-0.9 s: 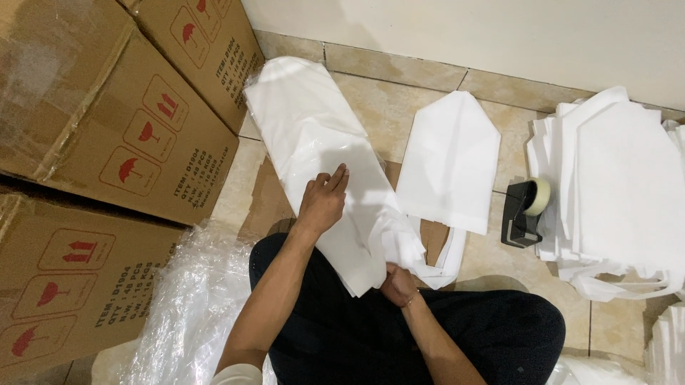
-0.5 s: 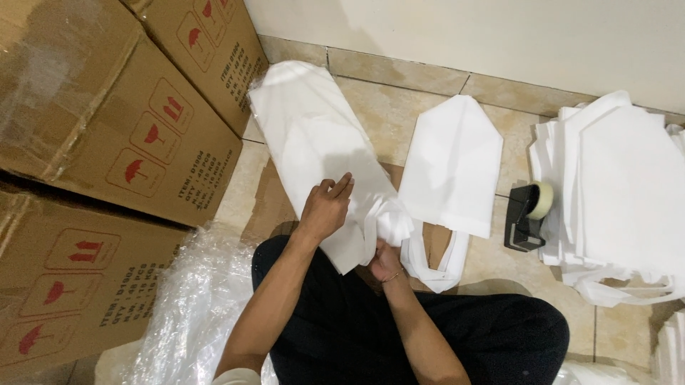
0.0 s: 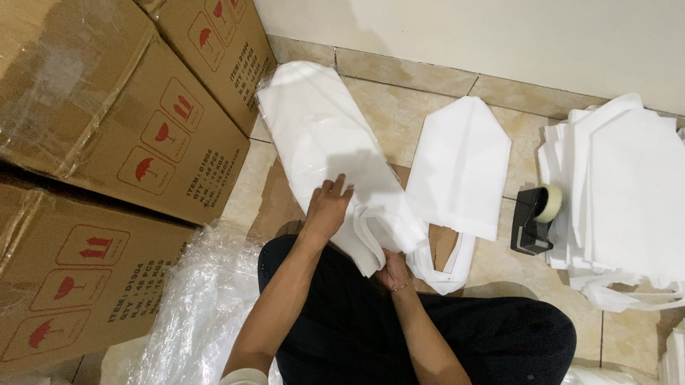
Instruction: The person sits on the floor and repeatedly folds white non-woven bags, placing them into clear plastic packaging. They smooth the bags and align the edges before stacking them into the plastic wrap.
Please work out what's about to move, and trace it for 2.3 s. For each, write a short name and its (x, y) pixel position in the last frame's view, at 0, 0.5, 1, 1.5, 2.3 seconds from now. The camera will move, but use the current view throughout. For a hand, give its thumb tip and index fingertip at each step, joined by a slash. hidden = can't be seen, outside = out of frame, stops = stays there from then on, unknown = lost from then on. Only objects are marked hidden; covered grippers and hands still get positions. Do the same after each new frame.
bundle of folded white bags: (336, 165) (333, 162) (322, 136) (318, 132) (316, 129)
clear plastic packaging sleeve: (325, 150) (325, 149) (324, 143) (321, 139) (317, 133)
right hand: (372, 245)/(367, 239) (360, 237)/(355, 234) (346, 191)/(344, 187) (343, 194)/(345, 190) (324, 156)/(328, 159)

